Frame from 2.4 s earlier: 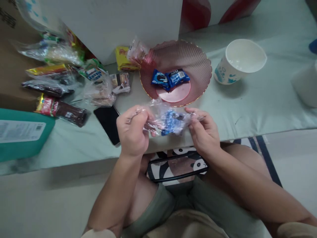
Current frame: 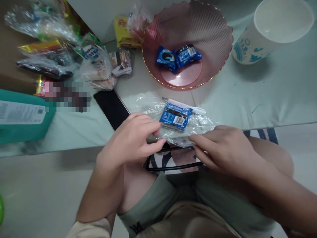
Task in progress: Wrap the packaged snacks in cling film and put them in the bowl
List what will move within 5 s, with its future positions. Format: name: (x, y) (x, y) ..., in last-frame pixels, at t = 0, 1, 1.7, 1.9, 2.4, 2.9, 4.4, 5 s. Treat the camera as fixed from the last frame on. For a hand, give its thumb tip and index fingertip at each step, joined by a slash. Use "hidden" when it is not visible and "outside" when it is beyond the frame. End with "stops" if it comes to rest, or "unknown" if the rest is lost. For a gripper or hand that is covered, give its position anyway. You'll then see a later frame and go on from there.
blue cookie packets: (176, 116) (171, 116) (178, 125) (191, 128) (195, 45) (184, 72) stops
clear cling film sheet: (173, 124) (176, 125) (167, 117) (167, 117) (174, 119) (171, 116) (179, 89) (179, 105)
left hand: (162, 138)/(152, 140) (143, 92)/(147, 97) (138, 80)/(141, 86) (139, 80)/(142, 87) (146, 81)/(147, 89) (132, 71)/(140, 81) (125, 75)/(126, 71) (139, 89)/(135, 91)
right hand: (195, 143)/(199, 148) (174, 130)/(170, 113) (177, 133)/(168, 113) (183, 145)/(183, 113) (188, 63)/(189, 12) (207, 123)/(212, 102) (233, 69)/(241, 76) (218, 96)/(228, 98)

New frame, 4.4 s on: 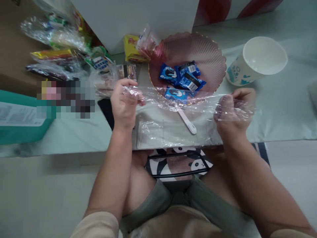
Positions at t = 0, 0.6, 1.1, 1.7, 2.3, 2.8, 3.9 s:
clear cling film sheet: (181, 106) (180, 120) (183, 123) (178, 119) (180, 120) (174, 115) (192, 90)
left hand: (136, 94)/(134, 86) (147, 105)/(142, 105) (149, 108)/(149, 108) (142, 104)/(140, 100) (122, 93)/(127, 98) (144, 112)/(142, 91) (190, 119)/(190, 103)
right hand: (226, 94)/(233, 99) (214, 114)/(222, 117) (214, 114)/(228, 106) (209, 110)/(216, 111) (241, 103)/(226, 112) (214, 115)/(219, 103) (209, 100)/(213, 107)

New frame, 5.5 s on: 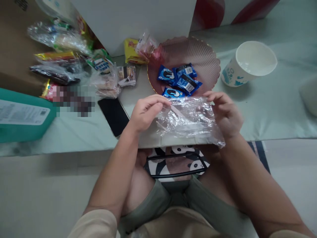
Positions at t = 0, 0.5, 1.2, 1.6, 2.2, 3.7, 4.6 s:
clear cling film sheet: (188, 120) (180, 117) (187, 107) (184, 117) (178, 118) (193, 125) (191, 115)
left hand: (162, 107)/(171, 108) (164, 107)/(160, 90) (170, 106)/(172, 104) (172, 105)/(169, 107) (163, 115)/(168, 109) (188, 120)/(195, 108) (190, 120)/(189, 98)
right hand: (216, 98)/(208, 105) (194, 118)/(196, 110) (199, 106)/(201, 109) (203, 106)/(201, 109) (198, 118)/(204, 105) (193, 123)/(187, 123) (195, 114)/(198, 118)

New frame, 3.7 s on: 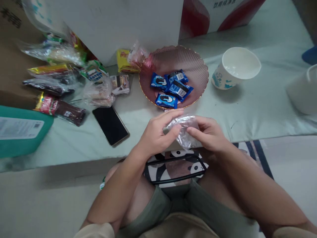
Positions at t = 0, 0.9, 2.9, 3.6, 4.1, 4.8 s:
clear cling film sheet: (185, 131) (183, 121) hidden hidden hidden hidden
white and brown biscuit packets: (120, 84) (120, 84) (120, 84) (123, 91) (127, 101) (142, 130)
clear cling film sheet: (120, 84) (120, 84) (120, 84) (123, 92) (126, 103) (142, 130)
left hand: (180, 127)/(186, 114) (183, 126)/(181, 104) (162, 149)/(176, 135) (95, 94)/(100, 97) (65, 94)/(69, 106) (146, 131)/(139, 119)
right hand: (184, 130)/(180, 129) (187, 120)/(191, 123) (201, 71)/(198, 75) (120, 99)/(118, 88) (116, 116)/(107, 87) (153, 140)/(152, 123)

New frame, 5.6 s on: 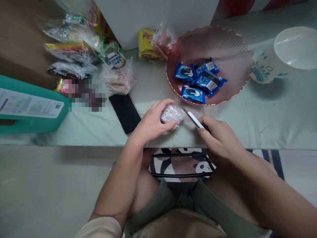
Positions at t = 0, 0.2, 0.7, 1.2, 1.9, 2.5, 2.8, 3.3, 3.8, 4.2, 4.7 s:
white and brown biscuit packets: (172, 116) (174, 116) (173, 110) (172, 110) (187, 118) (177, 123) (183, 125) (185, 124) (191, 118) (191, 119) (192, 122)
clear cling film sheet: (172, 116) (174, 117) (173, 110) (172, 110) (186, 119) (170, 120) (171, 116) (181, 120) (185, 117) (184, 118) (189, 123)
white utility knife: (195, 120) (193, 120) (184, 115) (205, 119) (220, 112) (229, 121) stops
left hand: (175, 122)/(175, 104) (177, 126)/(178, 105) (178, 120)/(173, 99) (177, 118)/(171, 100) (175, 117)/(171, 117) (164, 116)/(168, 114) (162, 111)/(164, 111) (159, 113)/(159, 101) (154, 106)/(155, 106) (164, 108)/(164, 112) (166, 128)/(165, 134)
right hand: (199, 128)/(197, 131) (200, 129)/(194, 131) (191, 120)/(183, 115) (213, 125)/(206, 122) (217, 118)/(214, 119) (176, 131)/(173, 113) (178, 135)/(176, 121) (205, 124)/(207, 123) (227, 120)/(219, 115) (210, 117)/(209, 118) (220, 134)/(222, 140)

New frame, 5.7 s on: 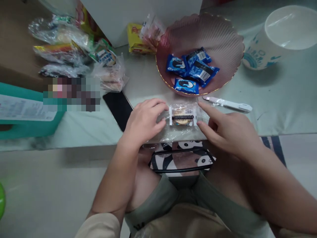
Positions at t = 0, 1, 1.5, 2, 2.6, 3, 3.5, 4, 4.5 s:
white and brown biscuit packets: (183, 117) (179, 121) (196, 125) (237, 48) (187, 64) stops
clear cling film sheet: (178, 126) (165, 127) (168, 125) (184, 134) (177, 135) (181, 129) (182, 125) (172, 119) (158, 105)
left hand: (162, 118)/(168, 114) (153, 95)/(145, 105) (153, 95)/(145, 106) (161, 104)/(150, 114) (157, 107)/(146, 119) (157, 101)/(146, 112) (161, 105)/(149, 108) (135, 78)/(138, 89) (101, 70)/(110, 78)
right hand: (199, 122)/(196, 105) (176, 130)/(175, 114) (184, 137)/(190, 122) (201, 128)/(200, 106) (214, 119)/(211, 121) (225, 100)/(215, 112) (259, 94)/(228, 98) (241, 86)/(214, 105) (202, 113)/(200, 106)

